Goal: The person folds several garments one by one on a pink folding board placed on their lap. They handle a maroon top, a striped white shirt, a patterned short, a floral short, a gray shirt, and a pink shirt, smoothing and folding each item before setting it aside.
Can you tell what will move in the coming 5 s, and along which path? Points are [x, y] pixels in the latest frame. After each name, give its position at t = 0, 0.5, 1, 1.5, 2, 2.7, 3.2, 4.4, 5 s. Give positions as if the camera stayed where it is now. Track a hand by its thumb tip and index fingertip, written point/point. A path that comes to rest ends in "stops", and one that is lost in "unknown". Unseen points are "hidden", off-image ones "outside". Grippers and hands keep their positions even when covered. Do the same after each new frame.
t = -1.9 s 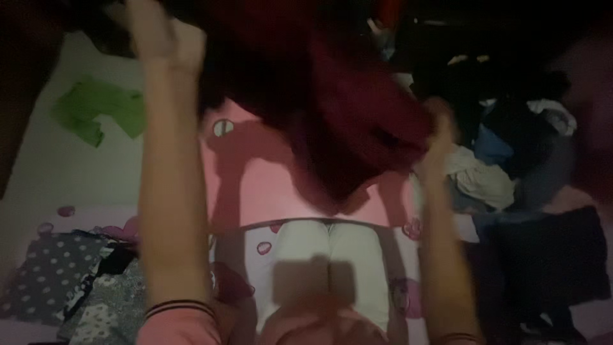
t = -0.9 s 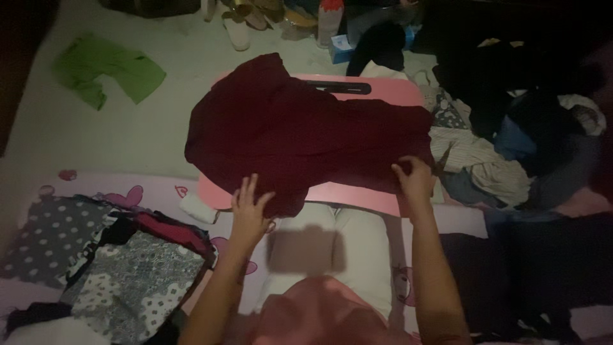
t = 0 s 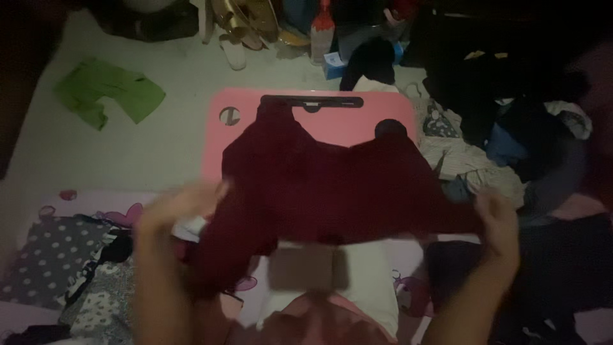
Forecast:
maroon top: [330, 192] [319, 184] [317, 179] [316, 183] outside [300, 143] [306, 148] [300, 144] [305, 149]
left hand: [224, 176]/[233, 178] [244, 181]/[213, 176] [191, 168]/[197, 165] [216, 194]/[213, 189] outside [217, 153]/[203, 154] [218, 173]/[205, 165] [248, 190]/[229, 174] [230, 194]/[231, 188]
right hand: [478, 192]/[481, 189] [416, 181]/[424, 183] [451, 185]/[455, 180] [439, 184]/[444, 182] outside [403, 151]/[417, 153] [403, 154]/[428, 146] [366, 161]/[363, 147] [374, 179]/[370, 171]

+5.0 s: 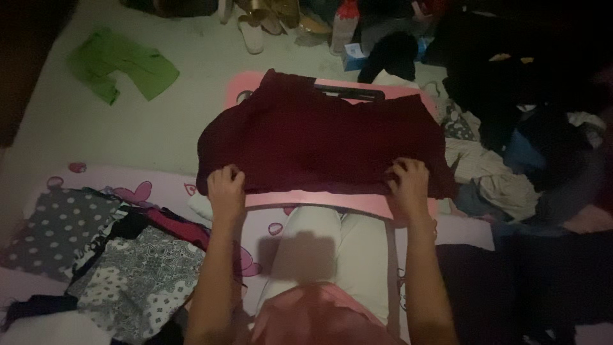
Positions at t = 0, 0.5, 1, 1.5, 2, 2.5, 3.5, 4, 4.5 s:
maroon top: [321, 144] [317, 142] [316, 148] [316, 148] [317, 159] [314, 159] [302, 161] [298, 160] [310, 158]
left hand: [241, 184]/[242, 177] [243, 126]/[239, 117] [260, 100]/[248, 102] [240, 90]/[236, 90] [253, 135]/[236, 135] [235, 148]/[230, 145] [250, 156]/[237, 154] [256, 157]/[236, 152] [255, 162]/[249, 151]
right hand: [389, 181]/[385, 172] [421, 135]/[421, 131] [400, 102]/[411, 99] [424, 113]/[423, 108] [426, 156]/[426, 151] [439, 164]/[437, 160] [272, 90]/[262, 76] [283, 88]/[275, 77] [376, 179]/[370, 165]

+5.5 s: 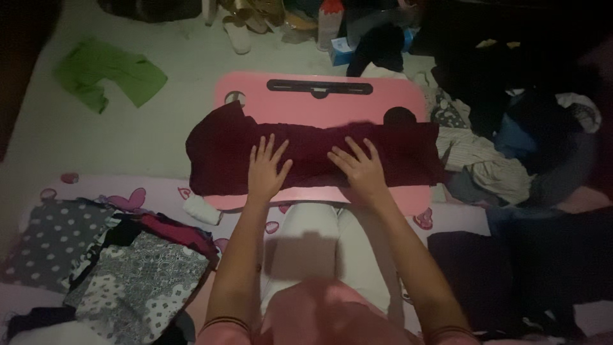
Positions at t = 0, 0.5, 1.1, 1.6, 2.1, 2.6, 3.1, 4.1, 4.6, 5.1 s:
maroon top: [311, 155] [299, 160] [322, 169] [303, 164] [298, 165] [303, 161] [299, 161] [328, 160] [319, 164] [315, 163]
left hand: [292, 161]/[285, 140] [358, 159]/[355, 133] [388, 179]/[390, 154] [366, 179]/[356, 155] [337, 160]/[333, 141] [340, 177]/[338, 153] [342, 171]/[339, 156] [312, 143]/[327, 140] [305, 149]/[296, 142] [271, 172]/[263, 168]
right hand: [346, 182]/[334, 154] [412, 142]/[437, 144] [435, 150]/[447, 154] [361, 152]/[372, 131] [366, 161]/[358, 145] [344, 166]/[352, 149] [383, 155]/[403, 146] [345, 152]/[363, 142] [308, 165]/[310, 141] [294, 205]/[301, 161]

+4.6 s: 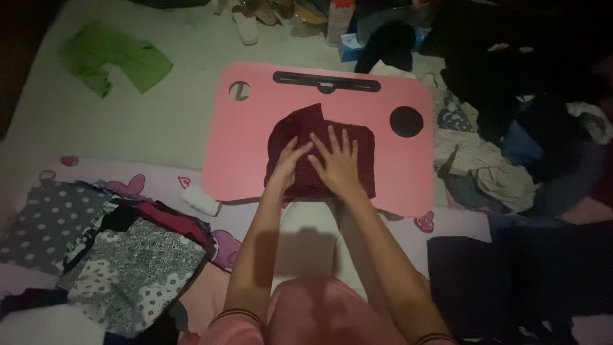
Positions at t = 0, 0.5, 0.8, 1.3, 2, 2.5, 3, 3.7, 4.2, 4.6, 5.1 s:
maroon top: [321, 158] [317, 157] [327, 160] [323, 159] [322, 158] [360, 172] [373, 199] [434, 282] outside outside outside
left hand: [308, 143]/[298, 135] [272, 164]/[265, 160] [295, 166]/[292, 153] [294, 180]/[273, 162] [329, 178]/[325, 176] [312, 177]/[309, 159] [355, 196]/[352, 171] [431, 257]/[420, 240] [428, 275]/[430, 270] [466, 323]/[468, 321] outside
right hand: [310, 158]/[314, 135] [294, 199]/[304, 154] [304, 198]/[301, 163] [312, 195]/[303, 167] [301, 202]/[309, 167] [367, 203]/[364, 192] [407, 196]/[398, 184] [446, 308]/[456, 290] outside outside outside

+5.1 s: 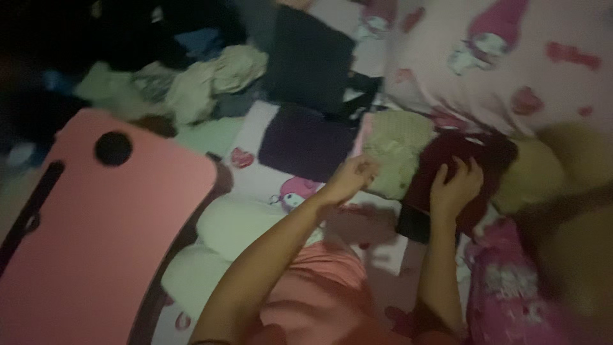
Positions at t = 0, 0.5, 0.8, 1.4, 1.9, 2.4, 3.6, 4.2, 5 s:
maroon top: [462, 177] [446, 159] hidden hidden hidden hidden hidden hidden hidden
striped white shirt: [216, 81] [216, 81] [216, 81] [236, 57] [133, 190] [142, 242] [180, 241] [190, 239] outside
left hand: [374, 167]/[378, 165] [233, 130]/[234, 123] [206, 153]/[203, 145] [208, 152]/[204, 143] [133, 179]/[136, 163] outside/[57, 320] [118, 295]/[102, 291] [86, 173]/[75, 165] outside
right hand: [443, 164]/[456, 157] [276, 103]/[275, 98] [218, 95]/[228, 88] [240, 57]/[240, 55] [189, 203]/[185, 181] [205, 182]/[196, 157] [265, 169]/[270, 162] [321, 181]/[323, 175] unknown

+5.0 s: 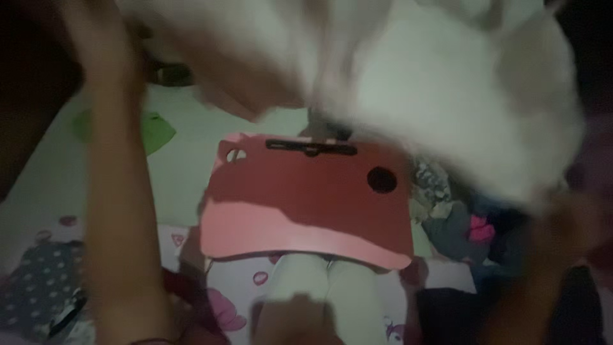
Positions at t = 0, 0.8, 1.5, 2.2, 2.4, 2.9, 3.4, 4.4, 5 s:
striped white shirt: [402, 77] [328, 233] [328, 243] [323, 238] [326, 240] [329, 230] [333, 232] [313, 203] [361, 58]
left hand: [147, 36]/[129, 23] [218, 301]/[217, 297] [240, 226]/[241, 209] [199, 209]/[192, 206] [215, 201]/[204, 193] [262, 186]/[250, 182] [226, 174]/[233, 166] [149, 122]/[140, 101] [136, 34]/[129, 13]

